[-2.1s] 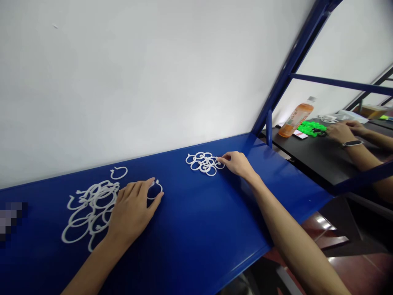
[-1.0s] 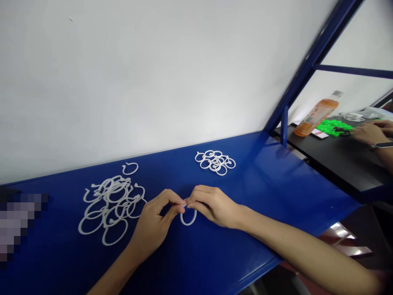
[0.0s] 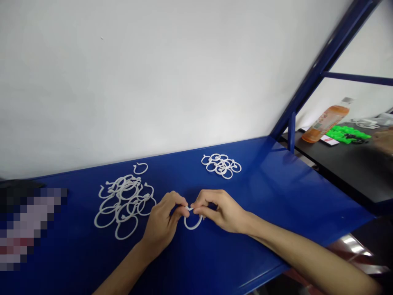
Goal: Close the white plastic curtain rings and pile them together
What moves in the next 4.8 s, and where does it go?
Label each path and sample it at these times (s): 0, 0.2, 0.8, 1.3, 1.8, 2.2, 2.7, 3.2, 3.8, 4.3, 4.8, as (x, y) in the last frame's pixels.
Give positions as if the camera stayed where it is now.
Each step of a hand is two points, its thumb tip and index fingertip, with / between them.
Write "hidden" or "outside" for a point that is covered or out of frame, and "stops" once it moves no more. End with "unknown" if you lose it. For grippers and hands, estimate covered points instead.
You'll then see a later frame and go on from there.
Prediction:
white plastic curtain ring: (193, 219) (193, 225) (230, 164) (230, 159) hidden hidden hidden hidden hidden hidden hidden
white plastic curtain ring: (141, 169) (141, 169) (141, 169) (142, 169) (184, 186) (191, 198) (197, 220) (198, 222) (227, 153) (228, 156) (224, 156)
left hand: (188, 205)/(186, 212) (189, 209)/(188, 217) (157, 180)/(151, 177) (148, 169)/(144, 173) (184, 195)/(186, 193) (191, 205)/(194, 197) (191, 206)/(191, 213) (190, 208)/(190, 218) (155, 183)/(142, 180) (157, 189)/(156, 186) (152, 190)/(155, 184)
right hand: (195, 210)/(195, 214) (195, 216)/(193, 219) (228, 154)/(224, 154) (232, 154)/(230, 155) (217, 163)/(214, 164) (195, 192)/(192, 193) (197, 210)/(193, 215) (199, 213)/(195, 217) (224, 154)/(224, 155) (226, 153)/(223, 154) (177, 208)/(166, 198)

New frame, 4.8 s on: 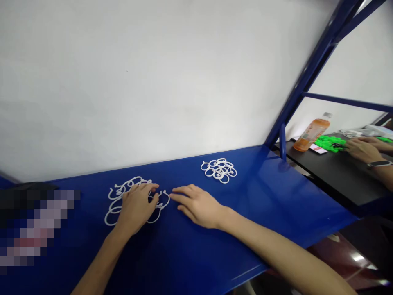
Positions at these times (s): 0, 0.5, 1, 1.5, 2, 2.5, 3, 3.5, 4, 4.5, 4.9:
white plastic curtain ring: (162, 201) (169, 200) (182, 191) (181, 191) (183, 200) (184, 200) (229, 168) hidden hidden hidden hidden
white plastic curtain ring: hidden hidden hidden hidden hidden hidden (166, 213) (170, 208) (181, 210) (189, 193) (195, 191)
white plastic curtain ring: hidden hidden hidden hidden hidden hidden hidden hidden (179, 223) (180, 201) (172, 208)
left hand: (157, 192)/(159, 188) (168, 193)/(171, 191) (173, 192)/(176, 186) (183, 198)/(180, 206) (180, 195)/(180, 193) (182, 199)/(180, 198) (175, 202)/(172, 206) (176, 194)/(169, 199) (185, 196)/(181, 198) (180, 200)/(185, 188) (168, 205)/(181, 192)
right hand: (179, 208)/(170, 198) (178, 211)/(174, 202) (186, 195)/(185, 196) (184, 194)/(183, 195) (186, 197)/(182, 199) (188, 201)/(184, 203) (227, 164)/(223, 166) (212, 171)/(208, 170) (185, 209)/(187, 207) (191, 192)/(188, 189) (195, 188)/(191, 185)

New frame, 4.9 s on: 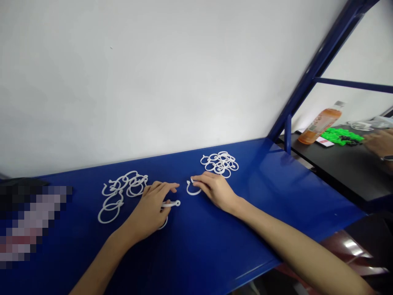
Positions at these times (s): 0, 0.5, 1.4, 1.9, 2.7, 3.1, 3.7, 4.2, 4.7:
white plastic curtain ring: (194, 188) (189, 207) (227, 171) (229, 172) (229, 172) (229, 172) (229, 172) hidden hidden
white plastic curtain ring: (170, 204) (175, 201) (182, 196) (178, 196) (185, 200) (192, 208) (196, 213) (225, 173) (225, 176)
left hand: (166, 201)/(180, 187) (184, 195)/(186, 195) (181, 202)/(183, 203) (180, 196)/(179, 199) (185, 193)/(179, 198) (188, 200)/(186, 201) (190, 206)/(188, 210) (169, 198)/(173, 192) (167, 201)/(171, 198)
right hand: (194, 184)/(191, 180) (189, 199)/(186, 201) (233, 176)/(231, 176) (232, 174)/(227, 171) (188, 213)/(191, 205) (197, 205)/(196, 209) (197, 207)/(191, 209) (228, 169)/(225, 171) (225, 166)/(225, 168)

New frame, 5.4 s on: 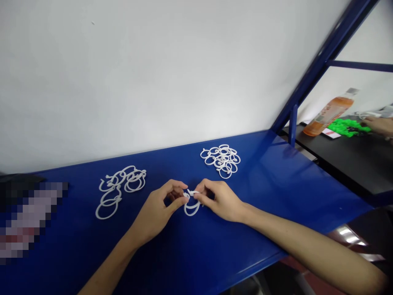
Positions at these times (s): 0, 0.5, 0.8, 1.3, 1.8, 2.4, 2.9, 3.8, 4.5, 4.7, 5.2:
white plastic curtain ring: (192, 203) (197, 186) (198, 186) (196, 198) (194, 208) (193, 214) (220, 169) (214, 171) stops
white plastic curtain ring: (191, 207) (188, 195) (186, 192) (172, 193) (172, 191) (172, 191) (172, 191) (193, 198) (197, 216) (198, 216) (185, 195)
left hand: (188, 196)/(185, 188) (183, 195)/(186, 189) (184, 196)/(189, 188) (186, 196)/(184, 184) (185, 196)/(194, 197) (185, 196)/(188, 205) (180, 193)/(176, 179) (190, 195)/(189, 194) (185, 198)/(188, 210) (188, 199)/(190, 212) (179, 184)/(177, 188)
right hand: (194, 195)/(197, 196) (198, 182)/(205, 188) (198, 181)/(205, 188) (197, 190)/(197, 188) (197, 200)/(199, 205) (195, 209)/(198, 212) (222, 166)/(226, 169) (197, 193)/(197, 195) (197, 212)/(198, 215) (198, 212)/(198, 215) (194, 212)/(189, 201)

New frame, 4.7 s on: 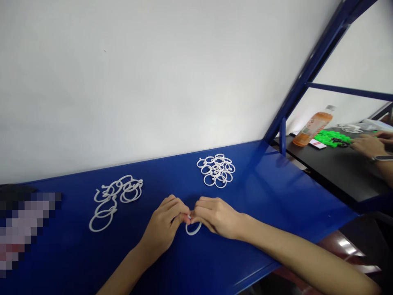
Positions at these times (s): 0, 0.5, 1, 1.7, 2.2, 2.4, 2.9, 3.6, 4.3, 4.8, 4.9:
white plastic curtain ring: (193, 225) (182, 204) (184, 207) (211, 178) (210, 180) (210, 180) (210, 180) (210, 180) hidden hidden hidden
white plastic curtain ring: hidden hidden hidden (132, 188) (180, 206) (182, 207) (190, 210) (194, 224) (193, 205) (208, 175) (207, 174)
left hand: (185, 208)/(186, 221) (175, 193)/(174, 197) (176, 193)/(177, 195) (140, 189)/(136, 179) (182, 203)/(185, 191) (186, 206)/(187, 196) (186, 203)/(186, 200) (186, 209)/(185, 218) (188, 203)/(188, 198) (142, 184)/(140, 174) (137, 187)/(134, 179)
right hand: (193, 220)/(194, 224) (190, 221)/(185, 210) (192, 215)/(188, 213) (208, 175)/(207, 173) (187, 211)/(188, 208) (188, 209)/(190, 208) (190, 205)/(189, 205) (191, 217)/(189, 220) (194, 199)/(198, 201) (207, 170)/(209, 173) (208, 165)/(210, 167)

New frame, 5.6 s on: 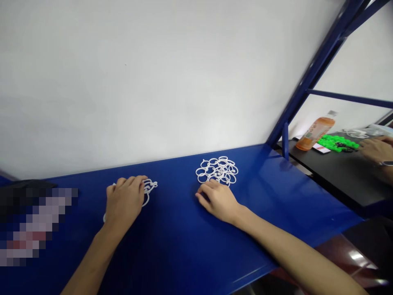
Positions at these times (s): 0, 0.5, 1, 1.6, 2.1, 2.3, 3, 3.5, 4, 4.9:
white plastic curtain ring: (142, 184) (144, 178) (184, 199) (188, 212) (188, 211) (212, 174) (229, 169) hidden hidden hidden
white plastic curtain ring: hidden hidden (151, 187) (151, 187) (151, 187) (152, 188) (153, 190) (170, 187) (190, 204) (195, 206)
left hand: (144, 183)/(147, 180) (148, 183)/(150, 173) (185, 196)/(182, 197) (185, 199)/(182, 203) (184, 198)/(183, 202) (169, 189)/(167, 183) (159, 188)/(158, 189) (174, 190)/(174, 183) (187, 200)/(180, 204) (186, 200)/(188, 205)
right hand: (198, 194)/(199, 195) (195, 200)/(194, 200) (190, 207)/(189, 198) (192, 206)/(190, 208) (191, 205)/(189, 206) (209, 177)/(205, 176) (231, 167)/(228, 163) (208, 179)/(204, 175) (190, 212)/(192, 205) (192, 200)/(193, 202)

